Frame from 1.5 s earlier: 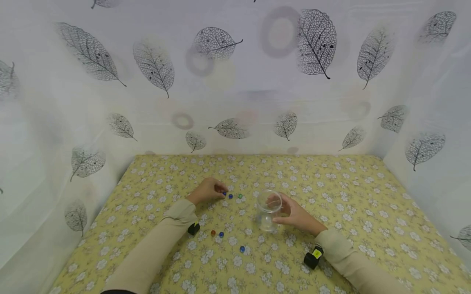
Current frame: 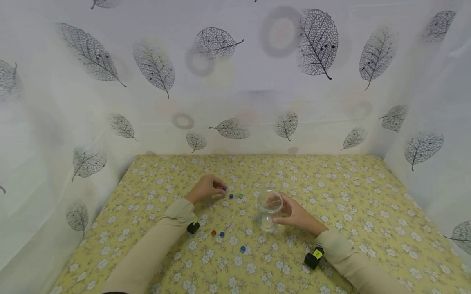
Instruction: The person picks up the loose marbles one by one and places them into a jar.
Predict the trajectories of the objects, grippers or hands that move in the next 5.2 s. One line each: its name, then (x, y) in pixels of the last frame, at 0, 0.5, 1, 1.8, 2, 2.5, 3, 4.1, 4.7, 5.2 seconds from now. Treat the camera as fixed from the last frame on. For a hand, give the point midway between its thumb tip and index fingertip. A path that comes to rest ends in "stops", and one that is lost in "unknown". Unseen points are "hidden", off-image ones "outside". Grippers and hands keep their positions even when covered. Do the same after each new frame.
blue glass marble: (224, 189) (225, 186) (231, 190) (245, 197) (250, 198) (257, 198) (262, 197) (262, 227) stops
left hand: (226, 192) (227, 189) (232, 193) (248, 200) (252, 199) (260, 201) (265, 200) (267, 198) (249, 200) (229, 208)

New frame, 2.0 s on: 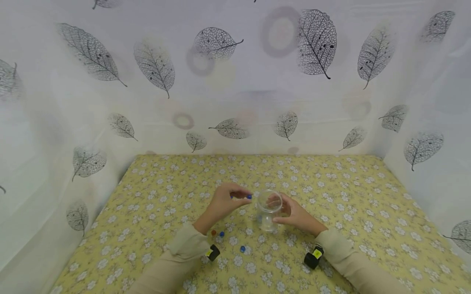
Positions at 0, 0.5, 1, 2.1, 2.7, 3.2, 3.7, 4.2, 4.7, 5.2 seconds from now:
blue glass marble: (249, 197) (257, 197) (262, 196) (262, 226) stops
left hand: (252, 198) (260, 200) (265, 199) (267, 197) (249, 199) (229, 207) (219, 218) (218, 228) (218, 232) (217, 234)

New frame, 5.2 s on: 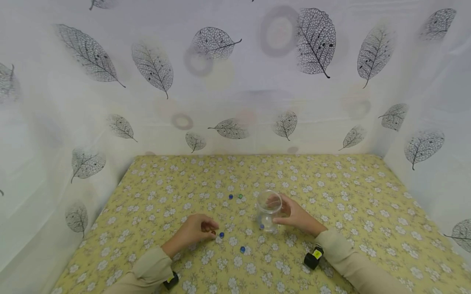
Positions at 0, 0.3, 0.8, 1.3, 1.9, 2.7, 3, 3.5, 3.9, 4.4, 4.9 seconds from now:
amber glass marble: (213, 234) (214, 233) (213, 233) (214, 233) (214, 232) (210, 211) (215, 202) (226, 194) (238, 192) (251, 193) (259, 195)
left hand: (217, 235) (216, 235) (216, 235) (216, 235) (216, 235) (212, 214) (216, 205) (228, 197) (240, 194) (253, 195) (261, 197)

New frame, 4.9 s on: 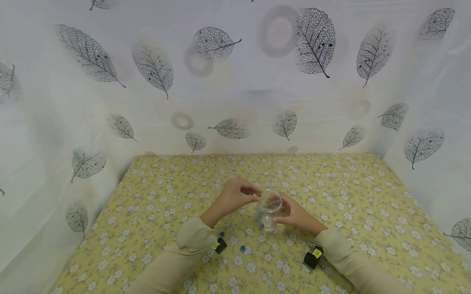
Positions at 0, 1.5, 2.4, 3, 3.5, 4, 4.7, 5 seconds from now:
amber glass marble: (259, 194) (265, 197) (266, 227) stops
left hand: (261, 196) (266, 197) (243, 199) (227, 211) (223, 226) (223, 231) (226, 236) (225, 237)

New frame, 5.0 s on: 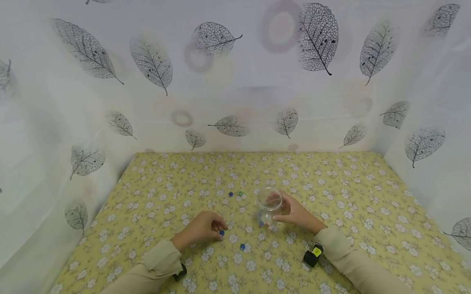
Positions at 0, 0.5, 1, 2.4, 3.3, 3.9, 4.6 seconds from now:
blue glass marble: (222, 233) (222, 232) (221, 233) (234, 208) (251, 195) (259, 193) (262, 194)
left hand: (225, 236) (224, 237) (224, 236) (236, 212) (254, 198) (263, 196) (264, 196)

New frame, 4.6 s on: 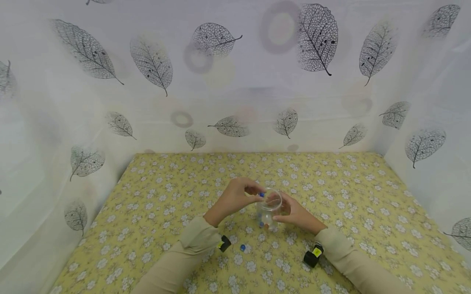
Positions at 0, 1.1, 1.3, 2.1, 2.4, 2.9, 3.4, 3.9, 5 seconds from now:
blue glass marble: (262, 194) (272, 226) stops
left hand: (265, 196) (264, 197) (261, 196) (244, 218) (242, 229) (243, 242) (244, 249) (244, 251) (245, 252)

